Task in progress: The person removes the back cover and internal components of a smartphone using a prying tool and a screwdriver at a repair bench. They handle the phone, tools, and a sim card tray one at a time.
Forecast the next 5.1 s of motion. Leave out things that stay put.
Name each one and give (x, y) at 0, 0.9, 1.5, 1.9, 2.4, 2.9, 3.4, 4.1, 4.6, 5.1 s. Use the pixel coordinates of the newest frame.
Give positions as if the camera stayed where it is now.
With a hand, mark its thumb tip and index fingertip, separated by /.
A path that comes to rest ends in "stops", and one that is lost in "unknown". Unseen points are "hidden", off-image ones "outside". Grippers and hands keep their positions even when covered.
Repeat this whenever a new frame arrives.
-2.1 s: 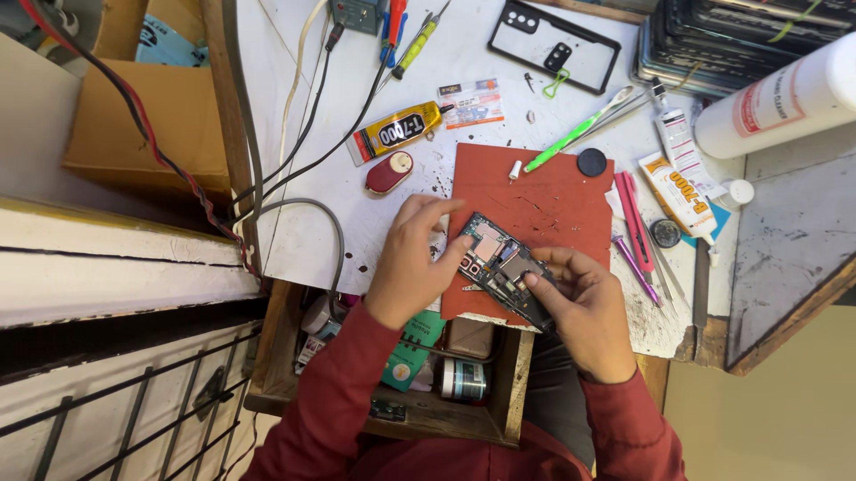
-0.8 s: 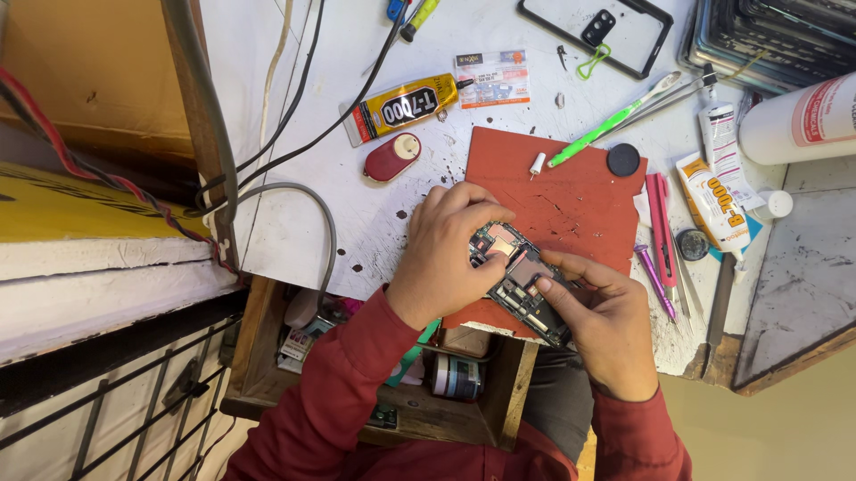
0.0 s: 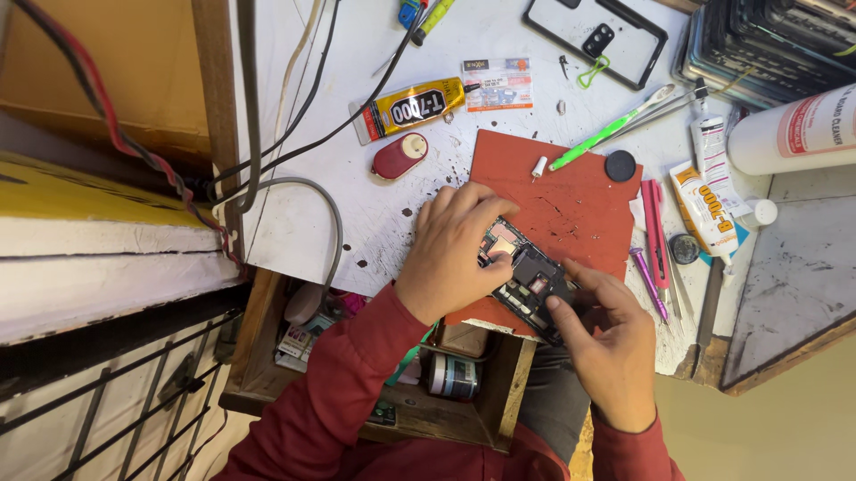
left hand: (499, 257)/(509, 212) (474, 225)/(490, 186) (472, 241)/(482, 223) (461, 258)/(479, 230) (461, 257)/(478, 233) (477, 240)/(478, 230) (486, 246)/(476, 235) (488, 241)/(475, 236) (487, 241)/(484, 219) (492, 247)/(491, 232)
right hand: (554, 303)/(569, 265) (532, 295)/(552, 249) (490, 284)/(515, 230) (476, 293)/(503, 228) (501, 257)/(504, 221) (502, 259)/(503, 224) (515, 217)/(523, 210) (509, 232)/(506, 220) (506, 277)/(521, 252) (510, 314)/(540, 259)

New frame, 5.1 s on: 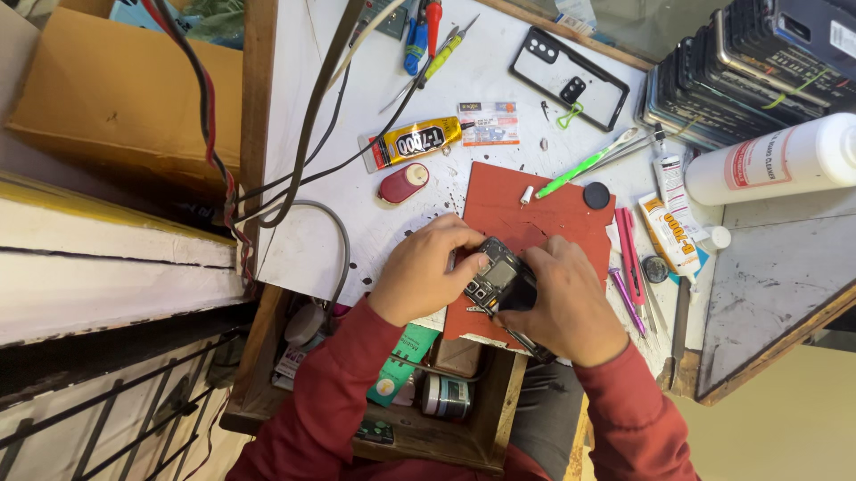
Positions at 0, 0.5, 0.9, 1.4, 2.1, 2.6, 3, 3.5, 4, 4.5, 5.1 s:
opened black smartphone: (512, 294) (508, 296) (510, 301) (522, 326) (541, 321) (541, 322) (540, 319) (533, 320) (526, 324) (531, 334) (572, 277)
left hand: (484, 258)/(482, 246) (481, 266)/(485, 253) (491, 264)/(492, 252) (513, 282)/(515, 273) (501, 276)/(517, 262) (510, 281)/(529, 250) (513, 298)/(530, 235) (506, 286)/(525, 231) (519, 301)/(524, 245) (524, 318)/(524, 271) (502, 253)/(496, 235)
right hand: (502, 321)/(526, 270) (515, 275)/(510, 265) (522, 293)/(510, 267) (529, 299)/(520, 288) (559, 284)/(553, 276) (558, 282)/(552, 272) (562, 280)/(556, 269) (556, 284)/(549, 270) (540, 294)/(546, 275) (546, 291)/(543, 282) (553, 307)/(574, 264)

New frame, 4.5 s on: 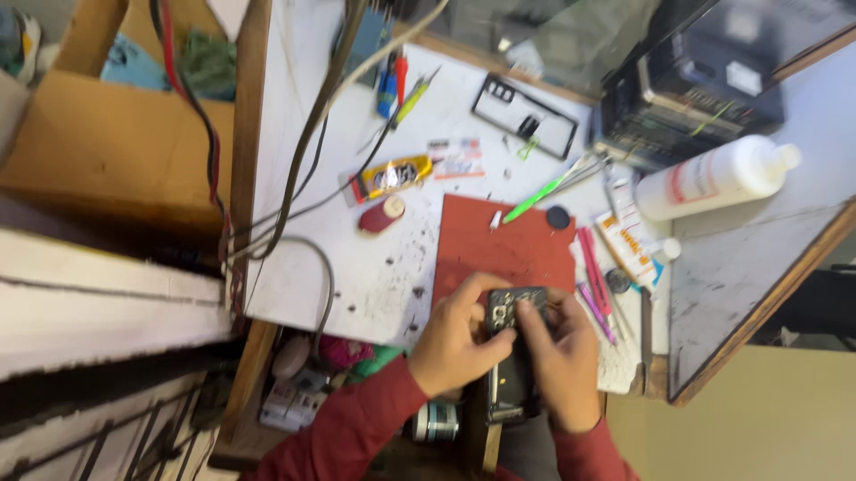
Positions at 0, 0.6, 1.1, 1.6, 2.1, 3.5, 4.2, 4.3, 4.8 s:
opened black smartphone: (515, 353) (546, 296) (501, 309) (500, 309) (514, 315) (512, 314) (499, 311) stops
purple precision screwdriver: (597, 313) (597, 313) (597, 313) (597, 313) (604, 312) (594, 249) (545, 260) stops
left hand: (507, 337)/(503, 293) (482, 278)/(476, 262) (434, 241)/(440, 251) (468, 266)/(463, 267) (486, 275)/(473, 290) (486, 272)/(470, 284) (480, 285)/(465, 281) (478, 282)/(469, 268) (464, 261)/(464, 249)
right hand: (526, 311)/(522, 303) (532, 326)/(548, 285) (496, 346)/(494, 294) (496, 346)/(488, 299) (604, 324)/(614, 322) (583, 255)/(627, 243) (537, 265)/(581, 250) stops

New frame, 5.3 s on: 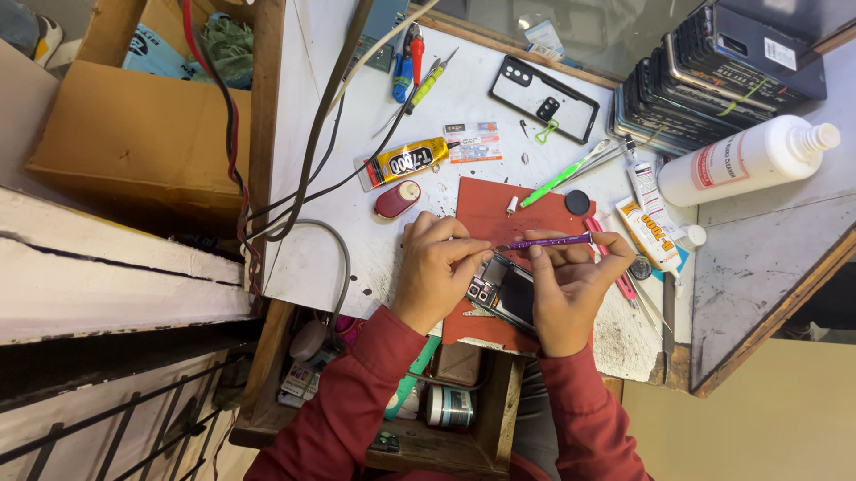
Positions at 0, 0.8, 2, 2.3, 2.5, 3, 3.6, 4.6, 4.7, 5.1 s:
purple precision screwdriver: (548, 242) (537, 240) (511, 227) (515, 231) (508, 226) (507, 225) (506, 225) (543, 230) (535, 230) (545, 230)
left hand: (488, 255)/(488, 246) (492, 265)/(478, 210) (485, 267)/(478, 216) (486, 267)/(480, 217) (484, 267)/(479, 217) (485, 268)/(482, 219) (486, 267)/(485, 219) (453, 246)/(469, 206) (449, 243)/(466, 204) (452, 246)/(469, 215)
right hand: (537, 250)/(585, 233) (528, 249)/(573, 236) (502, 235)/(533, 221) (494, 233)/(534, 223) (497, 240)/(528, 221) (500, 241)/(532, 215) (499, 236)/(526, 217) (532, 233)/(577, 223) (523, 235)/(567, 221) (532, 234)/(582, 223)

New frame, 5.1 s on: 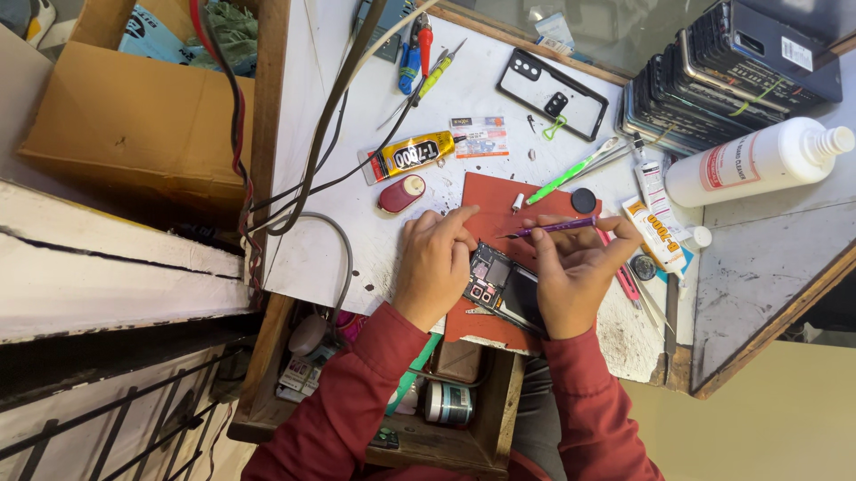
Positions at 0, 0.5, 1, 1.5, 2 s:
purple precision screwdriver: (554, 227) (558, 233) (558, 237) (561, 241) (568, 249)
left hand: (457, 241)/(476, 210) (494, 247)/(492, 240) (496, 251)/(493, 243) (497, 253)/(493, 246) (502, 264)/(498, 239)
right hand: (539, 231)/(591, 221) (547, 236)/(600, 222) (542, 243)/(600, 230) (546, 245)/(606, 237) (553, 249)/(612, 247)

